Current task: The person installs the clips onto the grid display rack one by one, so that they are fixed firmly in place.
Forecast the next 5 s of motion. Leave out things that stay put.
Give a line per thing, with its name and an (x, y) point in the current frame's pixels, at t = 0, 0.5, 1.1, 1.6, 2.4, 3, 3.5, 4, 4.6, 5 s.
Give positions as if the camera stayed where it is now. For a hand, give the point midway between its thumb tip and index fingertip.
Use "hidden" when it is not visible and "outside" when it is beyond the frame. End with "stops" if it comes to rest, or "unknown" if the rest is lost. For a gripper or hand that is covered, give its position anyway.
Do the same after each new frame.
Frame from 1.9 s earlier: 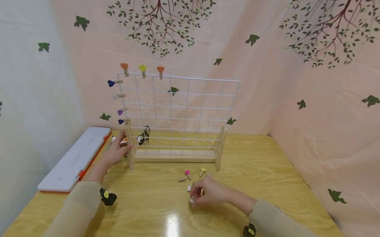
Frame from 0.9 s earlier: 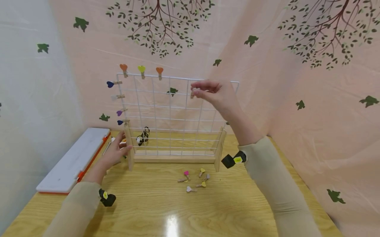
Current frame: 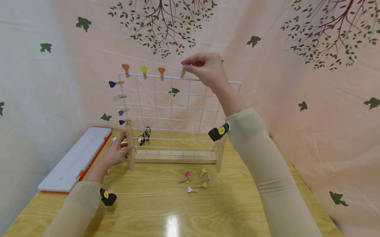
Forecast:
white heart clip: (191, 190) (191, 190) (191, 190) (191, 190) (191, 191) (195, 162) (203, 111) (202, 75) (200, 77) (200, 77)
right hand: (184, 65) (180, 71) (190, 92) (189, 169) (189, 193) (193, 162) (202, 108) (204, 70) (200, 71) (200, 70)

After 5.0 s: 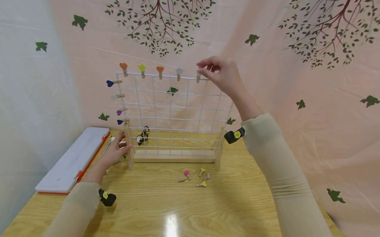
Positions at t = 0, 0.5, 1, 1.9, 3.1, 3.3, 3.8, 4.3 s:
yellow heart clip: (183, 180) (183, 180) (183, 180) (183, 181) (199, 135) (206, 119) (218, 80) (216, 77)
right hand: (199, 69) (195, 96) (184, 154) (185, 180) (201, 133) (208, 116) (221, 76) (218, 74)

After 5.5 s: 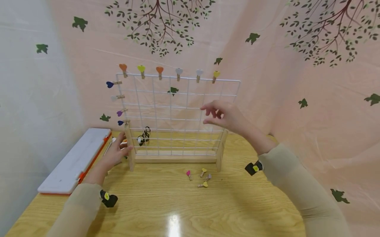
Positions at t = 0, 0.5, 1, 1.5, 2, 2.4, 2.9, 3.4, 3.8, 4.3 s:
pink heart clip: (189, 174) (189, 174) (190, 176) (189, 175) (193, 155) (212, 123) (233, 81) (234, 78) stops
right hand: (203, 117) (189, 162) (186, 173) (187, 174) (191, 154) (212, 122) (235, 77) (235, 73) (232, 82) (202, 151)

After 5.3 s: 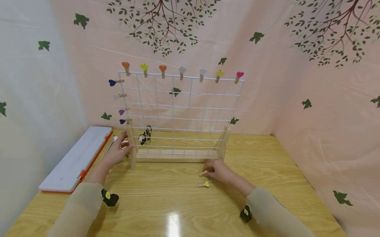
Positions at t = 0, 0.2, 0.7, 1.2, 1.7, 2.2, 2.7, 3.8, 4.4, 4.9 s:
yellow heart clip: (204, 172) (207, 167) (230, 132) (248, 100) (244, 92) stops
yellow heart clip: (205, 184) (205, 184) (205, 184) (205, 184) (205, 184) (205, 184) (205, 184) (204, 186) (220, 149) (243, 115)
right hand: (204, 172) (207, 169) (233, 133) (255, 100) (250, 92) (252, 93) (225, 132) (206, 186) (223, 150) (248, 116)

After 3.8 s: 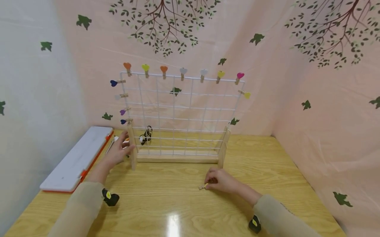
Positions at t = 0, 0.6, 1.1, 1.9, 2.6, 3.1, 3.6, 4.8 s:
yellow heart clip: (204, 186) (220, 149) (243, 115) (239, 107) stops
pale lavender heart clip: (211, 178) (211, 178) (211, 178) (211, 178) (211, 178) (211, 178) (210, 176) (229, 144)
right hand: (206, 186) (223, 150) (248, 116) (243, 108) (231, 129) (213, 168) (208, 174) (230, 143)

